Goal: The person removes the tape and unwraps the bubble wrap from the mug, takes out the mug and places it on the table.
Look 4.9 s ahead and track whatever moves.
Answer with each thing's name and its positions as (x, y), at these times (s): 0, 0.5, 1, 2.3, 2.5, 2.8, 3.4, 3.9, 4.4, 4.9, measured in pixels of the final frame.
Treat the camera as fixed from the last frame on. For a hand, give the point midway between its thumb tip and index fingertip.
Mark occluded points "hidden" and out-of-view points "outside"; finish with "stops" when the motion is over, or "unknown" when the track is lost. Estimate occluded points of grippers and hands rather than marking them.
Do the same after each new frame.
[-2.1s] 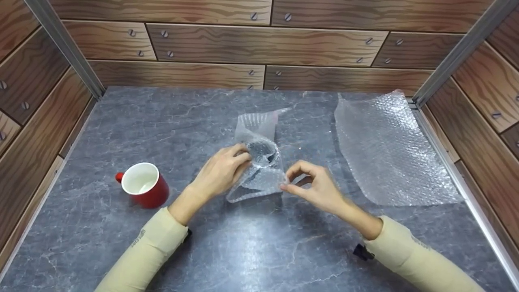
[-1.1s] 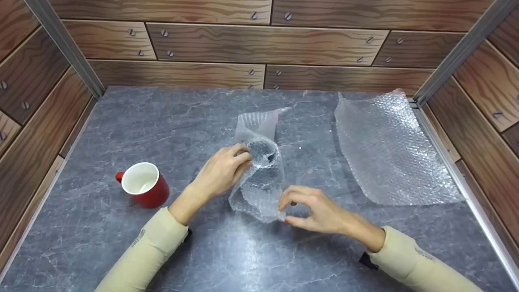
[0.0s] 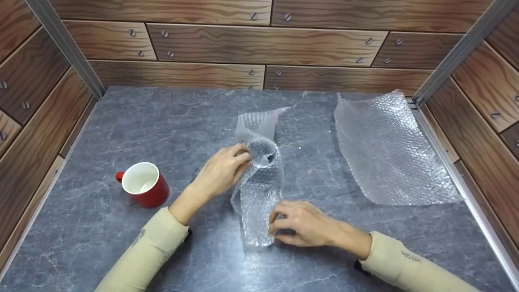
left hand: (260, 166) (260, 166) (261, 166) (260, 166) (260, 167) (260, 166) (263, 167) (269, 174) stops
right hand: (280, 237) (282, 232) (286, 213) (278, 173) stops

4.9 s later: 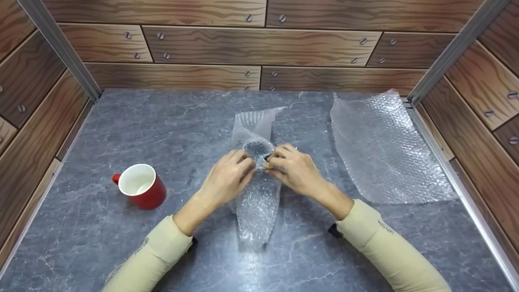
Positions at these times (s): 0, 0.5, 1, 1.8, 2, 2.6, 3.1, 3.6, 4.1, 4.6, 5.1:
clear bubble wrap sheet: (258, 174) (257, 174) (255, 173) (251, 168) (250, 167) (246, 166) (244, 165) (242, 166) (240, 165) stops
left hand: (262, 172) (258, 169) (252, 166) (235, 162) (232, 160) (222, 150) (222, 155) (217, 159) (213, 166) (218, 176) (222, 180)

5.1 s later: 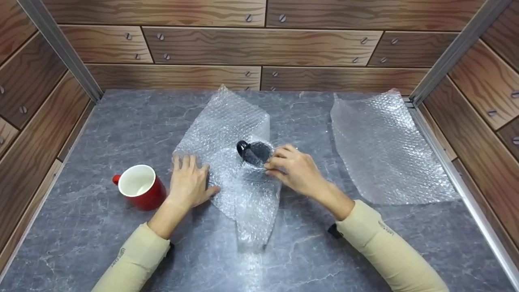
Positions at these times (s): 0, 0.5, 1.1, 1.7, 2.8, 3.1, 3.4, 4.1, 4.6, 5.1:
clear bubble wrap sheet: (238, 165) (237, 165) (239, 167) (241, 167) (242, 171) (242, 171) (241, 171) (241, 174) stops
left hand: (222, 181) (231, 176) (245, 159) (251, 155) (253, 163) stops
right hand: (273, 174) (273, 174) (273, 173) (273, 174) (266, 172) (259, 173) (254, 172) (252, 171) (256, 173) (262, 175)

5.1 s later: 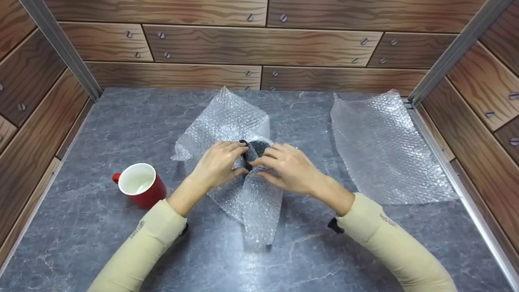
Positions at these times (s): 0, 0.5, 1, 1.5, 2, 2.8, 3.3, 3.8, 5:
clear bubble wrap sheet: (242, 177) (243, 177) (243, 177) (243, 175) (246, 175) (251, 171) (255, 171) (258, 171) (261, 172)
right hand: (263, 174) (269, 175) (276, 178) (287, 179) (300, 179) (315, 179) (321, 183) (324, 187) (323, 197)

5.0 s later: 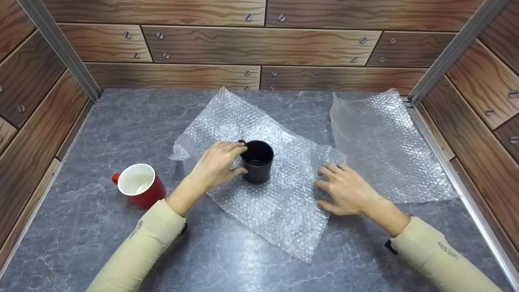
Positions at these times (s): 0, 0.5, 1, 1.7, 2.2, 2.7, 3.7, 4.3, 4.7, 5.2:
clear bubble wrap sheet: (260, 172) (261, 172) (262, 172) (262, 172) (262, 172) (262, 172) (261, 165) (263, 162) stops
black mug: (258, 162) (258, 162) (257, 162) (257, 161) (258, 161) (258, 161) (250, 159) (237, 158) (224, 151) (204, 158)
left hand: (255, 163) (255, 163) (262, 162) (264, 162) (264, 164) (265, 161) (258, 162) (246, 160) (234, 152) (214, 156)
right hand: (322, 197) (318, 198) (316, 198) (313, 199) (311, 199) (311, 198) (304, 199) (302, 199) (304, 197) (305, 195)

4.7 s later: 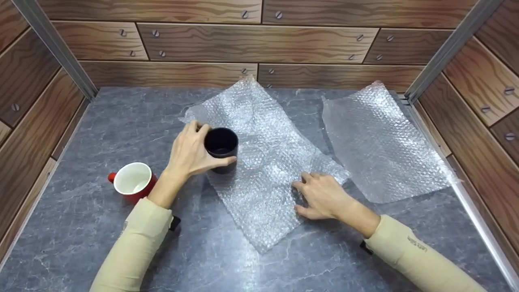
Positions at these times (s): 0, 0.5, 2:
clear bubble wrap sheet: (262, 160) (262, 160) (271, 154)
black mug: (221, 149) (202, 156) (190, 155)
left hand: (231, 150) (211, 154) (200, 153)

